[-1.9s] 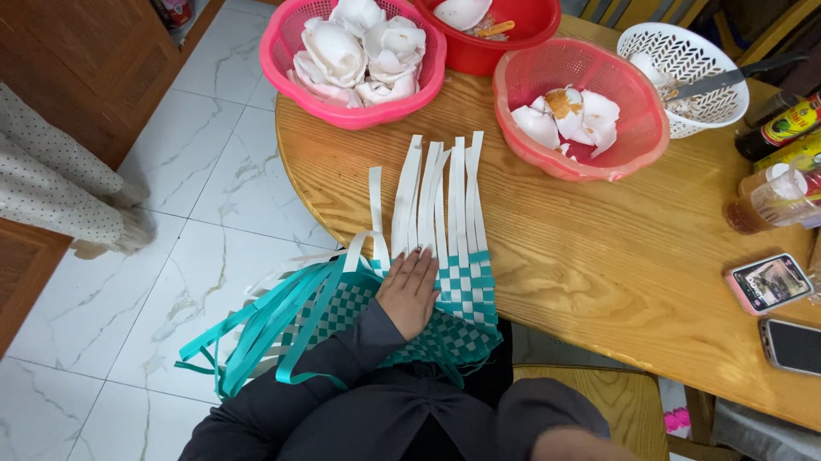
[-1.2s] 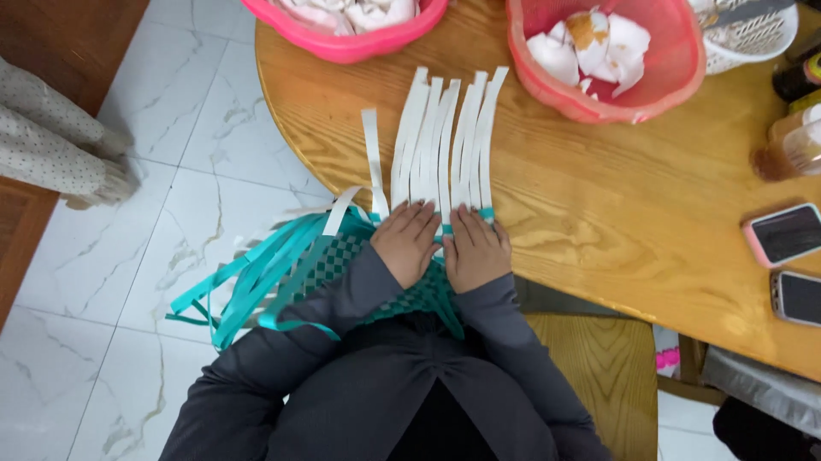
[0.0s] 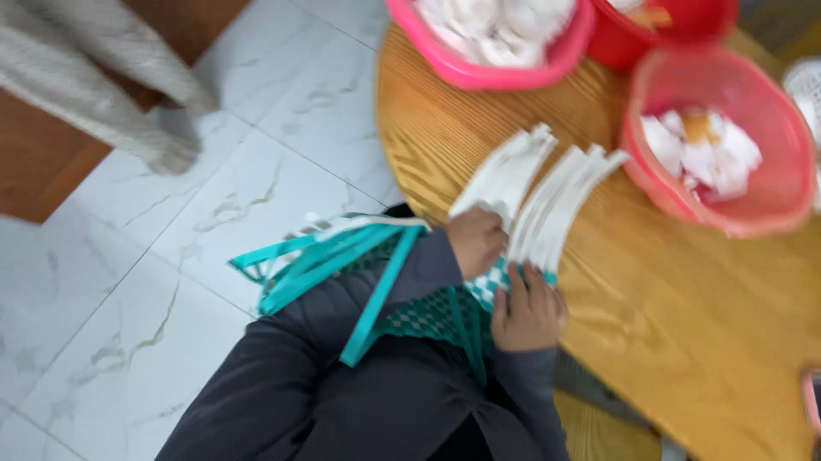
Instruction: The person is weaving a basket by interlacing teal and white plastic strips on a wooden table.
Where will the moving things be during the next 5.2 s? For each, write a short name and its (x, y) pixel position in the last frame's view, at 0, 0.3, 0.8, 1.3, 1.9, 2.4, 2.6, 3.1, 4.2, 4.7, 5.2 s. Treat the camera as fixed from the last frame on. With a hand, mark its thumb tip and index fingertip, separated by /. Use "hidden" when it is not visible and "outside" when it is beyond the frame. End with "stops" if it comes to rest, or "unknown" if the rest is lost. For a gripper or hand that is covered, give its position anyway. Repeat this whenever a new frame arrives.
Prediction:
teal and white woven basket: (443, 292) (441, 286) (431, 271) (434, 275) (432, 263) (448, 293) (442, 288) (450, 282) (453, 283) (456, 283) (450, 287)
left hand: (507, 250)/(502, 246) (514, 248)/(523, 233) (201, 40)/(165, 26) (256, 273)/(250, 300) (490, 365)/(513, 369) (505, 239)/(517, 229) (501, 230)/(513, 220) (506, 219)/(507, 217) (535, 215)/(533, 176) (529, 229)/(542, 177) (503, 257)/(529, 230)

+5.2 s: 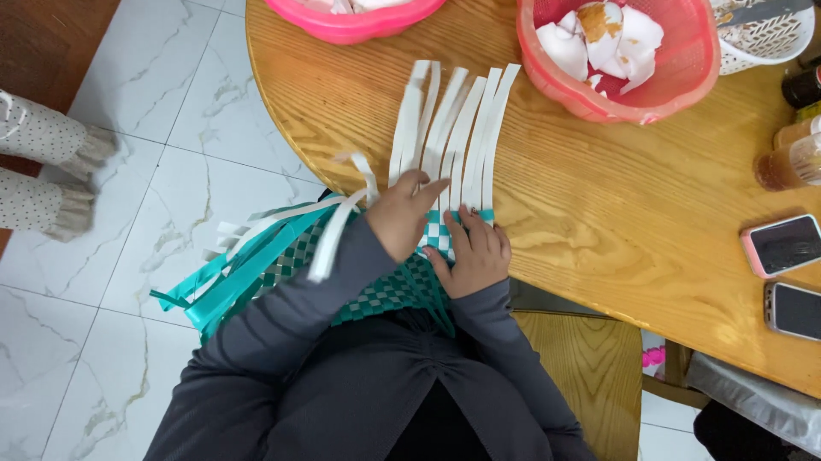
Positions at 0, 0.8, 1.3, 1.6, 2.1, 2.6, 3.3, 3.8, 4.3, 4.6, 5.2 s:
left hand: (427, 215)/(444, 180) (432, 217)/(416, 210) (437, 216)/(424, 206) (435, 204)/(422, 215) stops

